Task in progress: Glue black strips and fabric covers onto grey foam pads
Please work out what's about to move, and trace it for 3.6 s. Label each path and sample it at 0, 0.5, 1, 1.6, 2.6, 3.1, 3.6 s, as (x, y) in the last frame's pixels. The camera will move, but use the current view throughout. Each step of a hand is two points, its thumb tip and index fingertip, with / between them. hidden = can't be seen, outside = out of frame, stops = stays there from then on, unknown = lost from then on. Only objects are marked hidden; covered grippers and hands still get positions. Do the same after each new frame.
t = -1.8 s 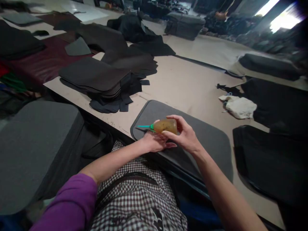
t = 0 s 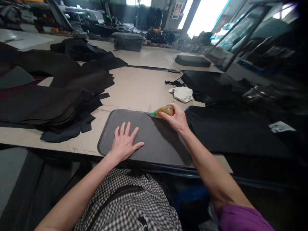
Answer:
glue bottle with green nozzle: (165, 112) (205, 118) (178, 136) (126, 147) (255, 181) (201, 173) (239, 160)
left hand: (143, 143)/(137, 128) (142, 143)/(137, 128) (117, 131)/(118, 128) (112, 141)/(109, 137) (109, 138)/(105, 134) (139, 145)/(137, 139) (147, 141)/(145, 134)
right hand: (161, 113)/(166, 107) (197, 119)/(204, 114) (175, 135)/(176, 128) (122, 152)/(127, 139) (248, 180)/(248, 170) (194, 175)/(196, 160) (232, 160)/(236, 152)

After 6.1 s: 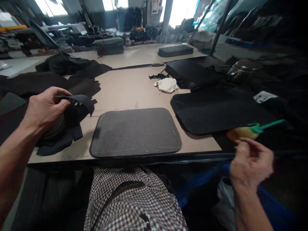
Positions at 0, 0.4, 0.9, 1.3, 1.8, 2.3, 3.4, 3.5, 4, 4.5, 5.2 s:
black fabric strip: (79, 100) (147, 137) (167, 149) (155, 161) (157, 147) (155, 131) stops
left hand: (67, 101)/(68, 95) (138, 153)/(146, 136) (164, 177)/(168, 168) (151, 148)/(148, 153) (148, 118)/(146, 121) (150, 108)/(148, 109) (151, 112)/(150, 112) (151, 112)/(150, 112) (122, 110)/(125, 106) (75, 121)/(76, 125) (96, 104)/(94, 101)
right hand: (241, 142)/(245, 138) (147, 165)/(139, 144) (168, 149)/(159, 143) (155, 174)/(158, 152) (168, 158)/(161, 154) (163, 144)/(162, 140) (160, 148)/(161, 146) (160, 148)/(160, 146) (162, 151)/(161, 148) (152, 152)/(152, 147) (155, 155)/(151, 148)

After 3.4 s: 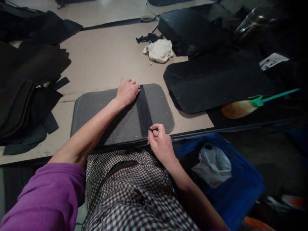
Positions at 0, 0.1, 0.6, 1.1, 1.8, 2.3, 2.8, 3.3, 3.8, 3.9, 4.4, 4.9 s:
black fabric strip: hidden hidden hidden hidden (54, 80) (24, 55) hidden (39, 227) (77, 156) (80, 141) (83, 118) (83, 118)
left hand: (139, 89)/(137, 90) (139, 90)/(137, 89) (99, 90)/(103, 85) (39, 111)/(43, 116) (66, 85)/(62, 81) (30, 58)/(34, 58) (81, 179)/(98, 173) (91, 180)/(97, 180) (88, 114)/(89, 120) (88, 105)/(90, 111) (98, 92)/(96, 94) (99, 93)/(97, 94)
right hand: (150, 132)/(150, 129) (149, 132)/(150, 129) (152, 135)/(151, 130) (140, 139)/(140, 133) (142, 143)/(138, 136) (130, 136)/(130, 128) (88, 134)/(74, 148) (96, 148)/(100, 141) (106, 145)/(108, 132) (107, 144)/(110, 132) (97, 138)/(98, 134) (96, 138)/(97, 134)

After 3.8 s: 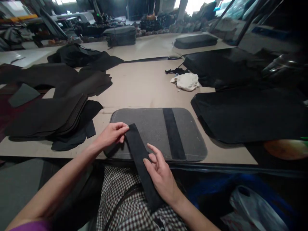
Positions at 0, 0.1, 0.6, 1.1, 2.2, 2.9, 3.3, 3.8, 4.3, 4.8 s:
black fabric strip: (142, 165) (138, 153) (133, 134) (132, 134) (131, 134) (136, 135) stops
black fabric cover: (250, 116) (250, 116) (250, 116) (250, 116) (250, 116) (250, 116) (253, 114) (257, 117) (222, 130) (194, 155)
left hand: (130, 128)/(128, 133) (129, 120)/(128, 124) (133, 109)/(131, 111) (133, 110)/(131, 111) (134, 116)/(134, 115) (133, 114)/(133, 113) (168, 119)/(167, 118) (222, 117)/(214, 127) (226, 126)/(214, 119) (202, 158)/(187, 150)
right hand: (145, 160)/(145, 147) (145, 159)/(145, 148) (135, 151)/(134, 147) (133, 151)/(133, 148) (132, 158)/(130, 155) (224, 145)/(228, 133) (241, 140)/(233, 137) (251, 143)/(240, 138) (267, 166)/(244, 170) (279, 154)/(253, 144)

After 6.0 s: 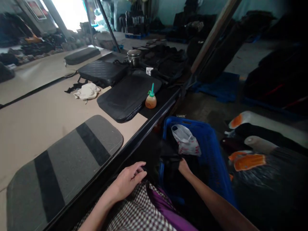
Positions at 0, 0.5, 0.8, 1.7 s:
black fabric cover: (128, 96) (128, 96) (128, 96) (121, 93)
left hand: (145, 172)/(147, 165) (137, 175)/(140, 169) (132, 176)/(136, 170) (120, 172)/(127, 168)

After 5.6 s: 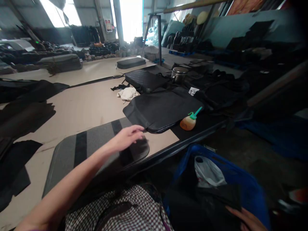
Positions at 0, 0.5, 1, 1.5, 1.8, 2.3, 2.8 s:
black fabric cover: (161, 110) (161, 109) (159, 109) (156, 109) (147, 116) (143, 122) (142, 120)
left hand: (143, 135)/(145, 131) (127, 111)/(123, 110) unknown

